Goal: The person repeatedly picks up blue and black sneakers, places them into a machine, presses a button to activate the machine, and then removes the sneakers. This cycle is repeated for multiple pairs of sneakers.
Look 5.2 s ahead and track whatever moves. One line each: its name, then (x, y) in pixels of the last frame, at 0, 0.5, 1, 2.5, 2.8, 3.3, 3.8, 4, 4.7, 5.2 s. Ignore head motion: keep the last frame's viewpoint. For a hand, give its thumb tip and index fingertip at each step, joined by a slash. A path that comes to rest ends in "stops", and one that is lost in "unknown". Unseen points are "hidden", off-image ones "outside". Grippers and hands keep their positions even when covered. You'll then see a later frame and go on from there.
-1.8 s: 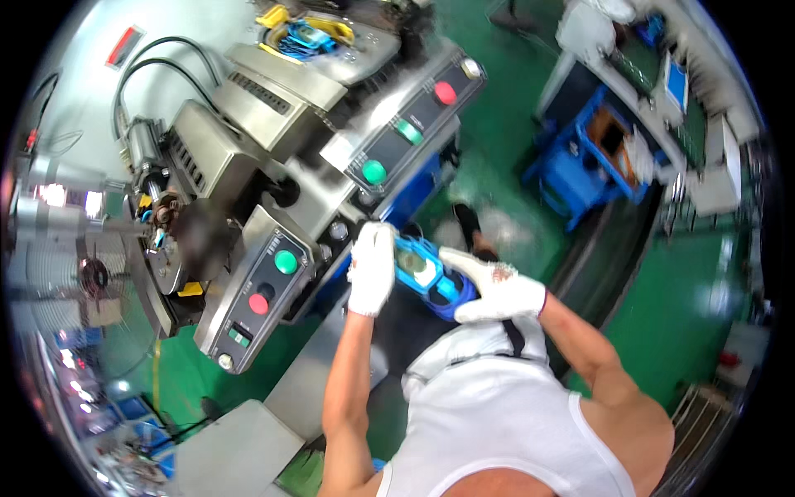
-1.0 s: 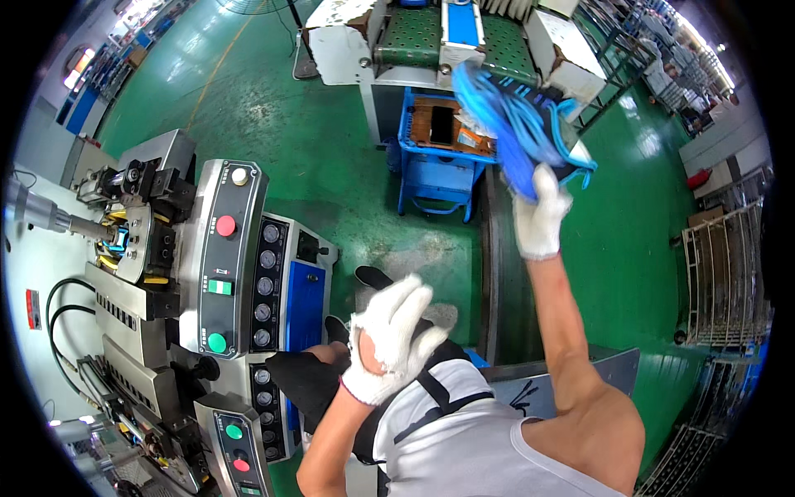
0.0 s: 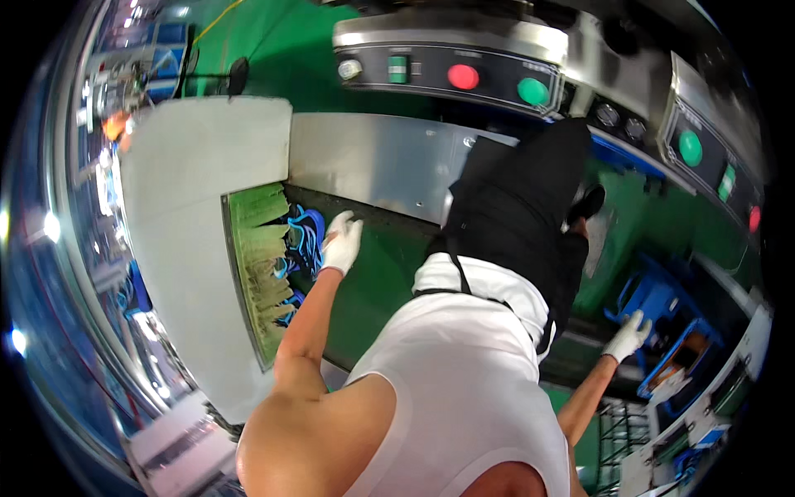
blue and black sneaker: (304, 239) (317, 236) (348, 193) (585, 79) outside outside outside outside outside outside
blue and black sneaker: outside outside outside (323, 61) (355, 175) (370, 184) stops
left hand: (359, 223)/(349, 216) (304, 242)/(300, 249) (388, 212)/(382, 205) (299, 99)/(268, 78) (349, 196)/(328, 183) (371, 213)/(353, 198) (367, 204)/(356, 191) stops
right hand: (641, 312)/(647, 317) (641, 201)/(657, 179) (409, 221)/(403, 184) (597, 174)/(590, 158) outside outside unknown

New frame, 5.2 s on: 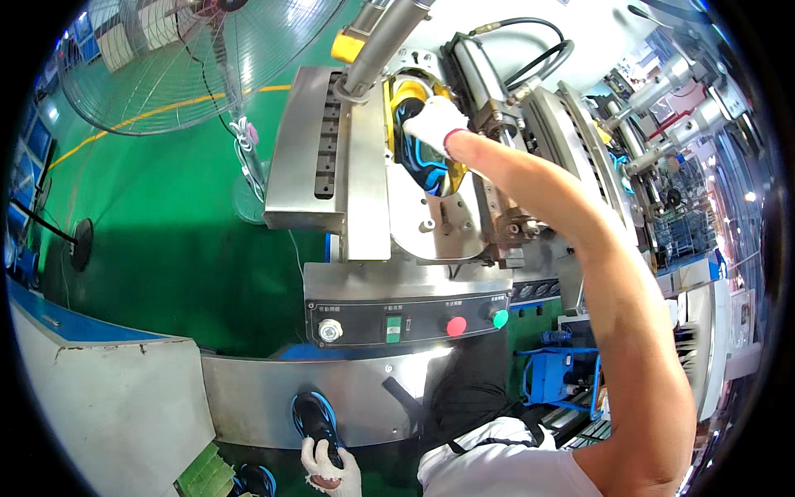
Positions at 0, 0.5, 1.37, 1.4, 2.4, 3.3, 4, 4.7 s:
blue and black sneaker: (422, 149) (418, 145) (517, 135) stops
blue and black sneaker: (317, 426) (319, 428) (457, 434) (479, 428) (668, 350) hidden hidden (682, 334)
blue and black sneaker: hidden hidden hidden hidden hidden outside outside (441, 451)
left hand: (338, 447)/(325, 441) (335, 449)/(318, 442) (394, 424)/(392, 421) (413, 421)/(412, 417) (551, 406)/(563, 389) outside outside (422, 453)/(418, 450)
right hand: (412, 123)/(420, 122) (400, 97)/(407, 98) (493, 411)/(489, 353) (501, 425)/(492, 366) (662, 346)/(663, 356) (536, 338)/(542, 315) (535, 336)/(534, 313) (422, 448)/(420, 437)

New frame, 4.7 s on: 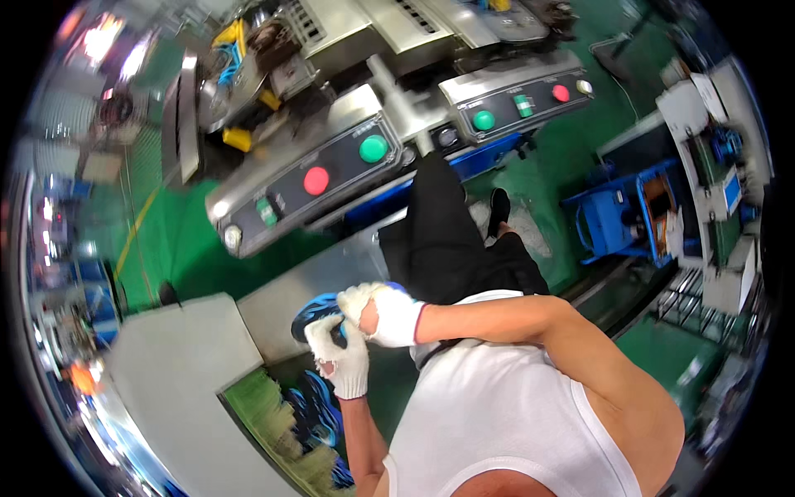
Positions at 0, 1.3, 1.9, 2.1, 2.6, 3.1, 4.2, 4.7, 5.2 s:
blue and black sneaker: hidden outside (442, 206) (438, 203) (439, 208) (486, 216) hidden (708, 139) (708, 139)
blue and black sneaker: (333, 313) (588, 158) outside outside outside stops
blue and black sneaker: (328, 404) (328, 404) (328, 404) (328, 404) (328, 404) (328, 404) (328, 404) (328, 404) (344, 355)
left hand: (345, 323)/(336, 318) outside (437, 255)/(450, 237) (433, 254)/(442, 236) (437, 255)/(450, 232) (462, 216)/(476, 197) (410, 275)/(407, 264) (309, 401)/(296, 411) (347, 364)/(326, 362)
right hand: (356, 319)/(353, 308) (581, 218)/(590, 238) outside outside (450, 14)/outside (497, 193)/(522, 144) unknown

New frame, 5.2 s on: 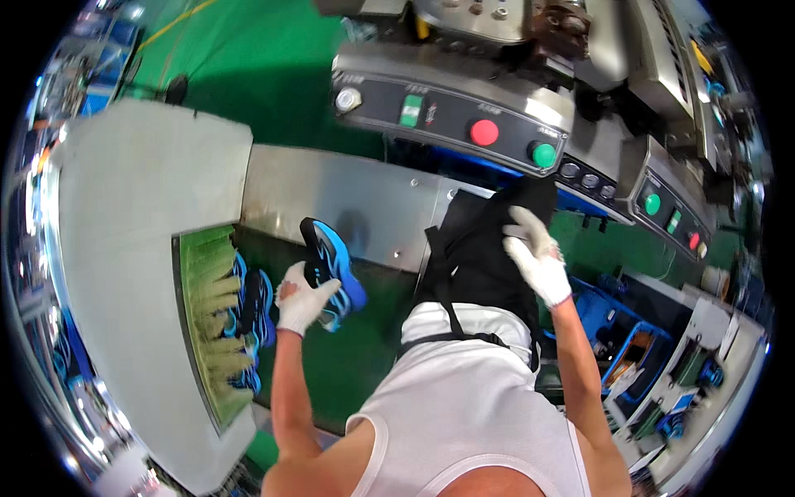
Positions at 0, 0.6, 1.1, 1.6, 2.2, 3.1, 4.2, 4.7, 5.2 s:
blue and black sneaker: outside outside outside (330, 115) (314, 208) (379, 228) (696, 379) (708, 375) (708, 375)
blue and black sneaker: (332, 271) (574, 198) (619, 250) (614, 54) outside (685, 21) stops
left hand: (335, 286)/(311, 267) outside outside (308, 181)/(291, 143) (329, 258)/(313, 235) (364, 206)/(364, 196) (575, 325)/(603, 319) (531, 285)/(543, 268) (362, 263)/(355, 252)
right hand: (512, 240)/(516, 215) (594, 238)/(562, 207) (617, 312)/(607, 261) (624, 102)/(615, 86) outside (483, 200)/(508, 147) (695, 370)/(690, 386) (698, 351)/(693, 367) (580, 261)/(594, 249)

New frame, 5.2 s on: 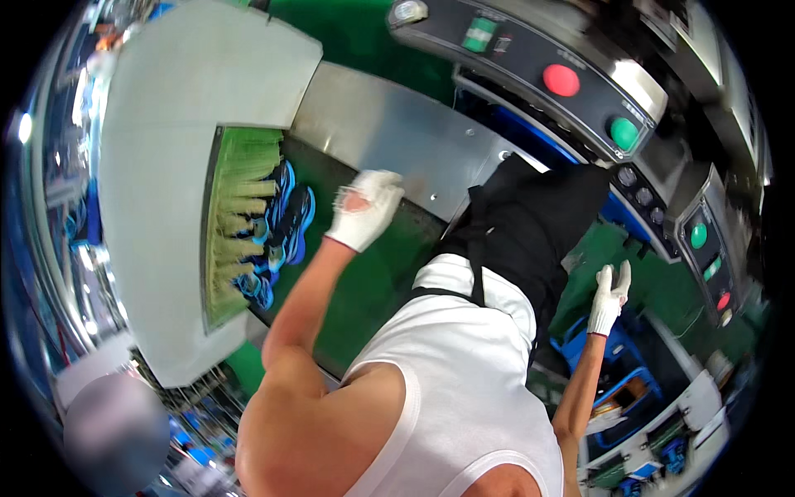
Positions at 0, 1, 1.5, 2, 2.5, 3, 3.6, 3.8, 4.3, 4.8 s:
blue and black sneaker: hidden hidden hidden hidden hidden (746, 133) (678, 266) (603, 222) (613, 200) (601, 243)
blue and black sneaker: (255, 288) (281, 298) (362, 243) (549, 203) (637, 327) (622, 313) (748, 281) hidden (748, 152) hidden
left hand: (392, 194)/(388, 182) (272, 315)/(267, 314) (344, 252)/(337, 245) (497, 225)/(508, 210) unknown
right hand: (609, 268)/(626, 261) (630, 248)/(646, 232) (540, 231)/(555, 193) (478, 219)/(492, 198) (590, 337)/(600, 324) (580, 324)/(587, 318) (723, 298)/(722, 294) unknown

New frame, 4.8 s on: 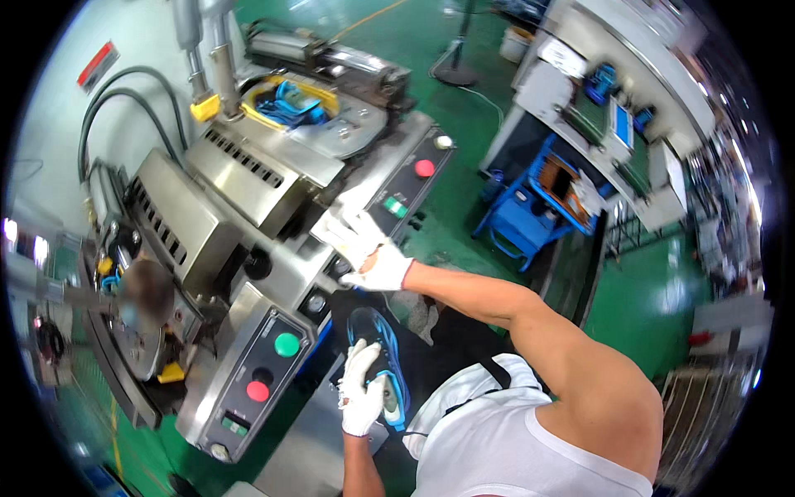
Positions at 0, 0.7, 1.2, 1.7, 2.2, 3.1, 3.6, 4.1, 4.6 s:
blue and black sneaker: (379, 367) (671, 213) (648, 165) (646, 145) (646, 145) hidden hidden hidden hidden
blue and black sneaker: (113, 292) (113, 292) (113, 292) (113, 292) (113, 292) (113, 292) (145, 303) (235, 486) (308, 480)
blue and black sneaker: outside outside outside outside outside (335, 342) (405, 303) (224, 323) (168, 274)
left hand: (379, 377)/(379, 349) (611, 288)/(637, 254) (482, 345)/(480, 320) outside outside (161, 336)/(130, 322) (130, 284)/(110, 287) (269, 494)/(243, 496) (356, 480)/(333, 487)
right hand: (349, 277)/(330, 235) (576, 275)/(605, 250) (640, 170)/(643, 173) (562, 207)/(566, 208) (432, 287)/(427, 266) (381, 359)/(348, 331) (444, 314)/(421, 294) (264, 326)/(254, 315) (151, 276)/(157, 261)

